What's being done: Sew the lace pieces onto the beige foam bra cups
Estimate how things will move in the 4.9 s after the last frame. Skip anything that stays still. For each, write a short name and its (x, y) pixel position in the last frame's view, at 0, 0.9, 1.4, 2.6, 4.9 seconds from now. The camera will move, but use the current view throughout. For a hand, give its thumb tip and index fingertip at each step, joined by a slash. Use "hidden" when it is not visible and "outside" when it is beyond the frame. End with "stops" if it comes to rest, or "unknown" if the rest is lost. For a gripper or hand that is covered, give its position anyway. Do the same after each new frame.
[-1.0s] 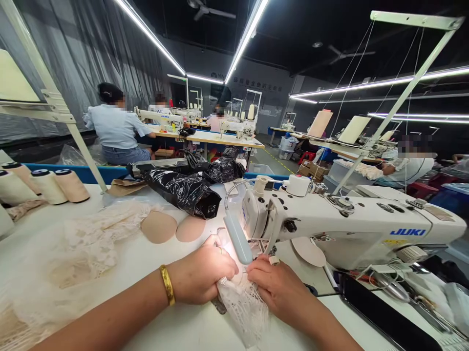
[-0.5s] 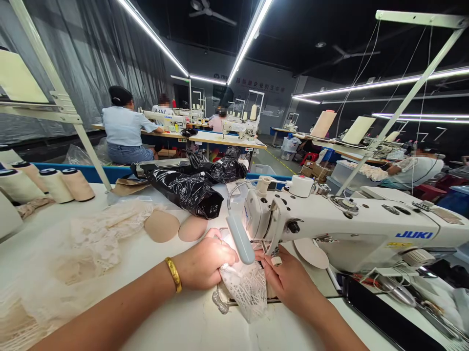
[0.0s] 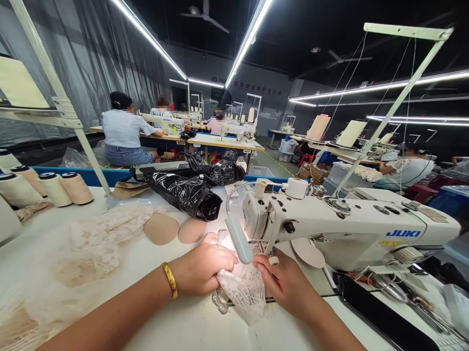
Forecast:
beige foam bra cup with lace: (242, 283) (242, 275) (240, 273) (243, 275) (220, 239)
left hand: (222, 273)/(225, 279) (220, 285)/(235, 291) (227, 270)/(234, 278) (221, 267)/(236, 276) (221, 256)/(234, 255)
right hand: (262, 266)/(252, 267) (273, 276)/(260, 284) (254, 276)/(244, 268) (262, 262)/(255, 263) (252, 266)/(248, 264)

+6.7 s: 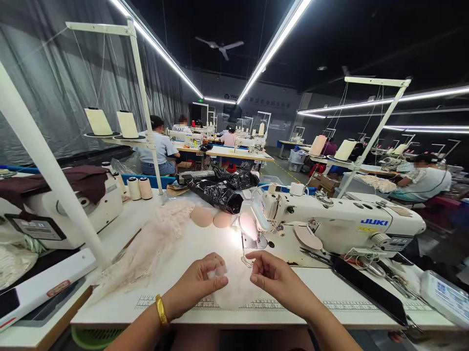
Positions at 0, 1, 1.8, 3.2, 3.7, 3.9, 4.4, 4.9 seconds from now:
cream lace piece: (236, 288) (223, 271) (227, 284) (251, 252) (251, 253) (253, 252) stops
beige foam bra cup: (202, 216) (206, 212) (217, 288) (252, 248) (252, 249) (254, 248) (258, 245) (258, 246)
left hand: (232, 278)/(220, 286) (213, 211)/(212, 212) (237, 270)/(242, 249) (246, 250)/(247, 256) (247, 250)/(248, 256) (248, 249)/(254, 252) (255, 242)/(260, 245) (254, 240)/(258, 244)
right hand: (248, 275)/(244, 262) (242, 244)/(242, 254) (240, 261)/(244, 267) (265, 252)/(255, 254) (266, 253)/(256, 255) (267, 253)/(256, 253) (269, 246)/(261, 248) (268, 246)/(260, 246)

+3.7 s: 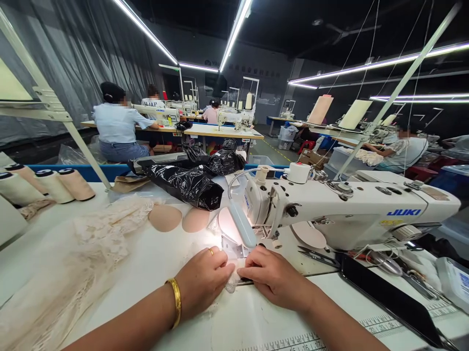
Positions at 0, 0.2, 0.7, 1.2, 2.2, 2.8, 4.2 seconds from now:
cream lace piece: (232, 275) (234, 272) (240, 267) (240, 266) (198, 299) (202, 325) outside
beige foam bra cup: (230, 282) (233, 279) (240, 269) (241, 269) (200, 319) outside outside
left hand: (225, 272)/(228, 278) (227, 271)/(236, 272) (238, 256)/(245, 258) (237, 252)/(242, 256) (212, 333)/(220, 318) (200, 336)/(204, 307) outside
right hand: (254, 272)/(239, 278) (255, 271)/(239, 272) (257, 259)/(246, 261) (257, 257)/(246, 258) (227, 311)/(231, 280) (249, 348)/(251, 292) (250, 303)/(247, 306)

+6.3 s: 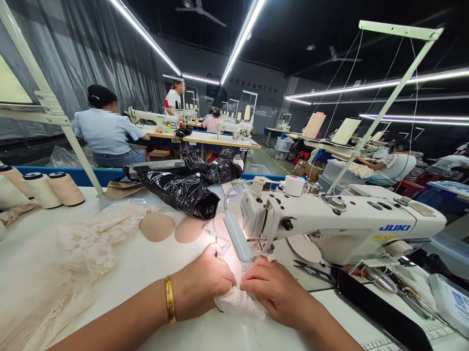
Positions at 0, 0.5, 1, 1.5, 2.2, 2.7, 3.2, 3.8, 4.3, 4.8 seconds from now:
cream lace piece: (240, 295) (238, 285) (245, 279) (247, 275) (237, 282) (243, 284) (242, 281) stops
beige foam bra cup: (234, 273) (234, 273) (237, 263) (233, 256) (225, 249) stops
right hand: (254, 284)/(241, 294) (256, 286)/(244, 297) (264, 271)/(253, 272) (263, 263)/(253, 264) (256, 276)/(245, 278) (260, 269)/(241, 260) (262, 272)/(242, 267) (262, 269)/(246, 266) (261, 260)/(251, 259) (261, 267)/(251, 270)

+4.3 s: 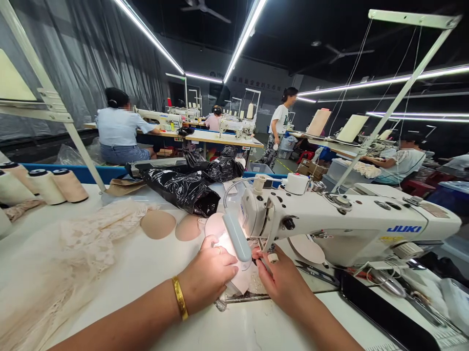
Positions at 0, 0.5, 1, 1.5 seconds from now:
cream lace piece: (245, 280) (244, 278) (237, 271) (230, 257)
right hand: (262, 260)/(252, 258) (262, 267)/(252, 270) (257, 278)/(244, 281) (253, 272)/(244, 275)

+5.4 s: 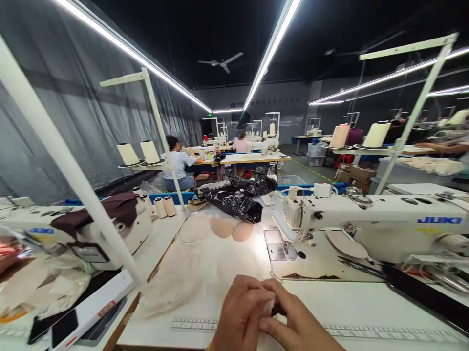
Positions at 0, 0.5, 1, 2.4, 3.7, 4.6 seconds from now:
cream lace piece: (265, 307) (315, 299) (253, 281) (284, 283) (256, 282) (265, 300)
beige foam bra cup: (221, 227) (221, 227) (221, 227) (221, 227) (222, 225) (264, 275)
black thread snips: (361, 267) (361, 267) (347, 257) (344, 262) stops
right hand: (264, 319)/(258, 301) (330, 297)/(324, 291) (348, 261)/(339, 257) (310, 290)/(296, 278) (281, 259)/(283, 270) (277, 266)/(280, 269)

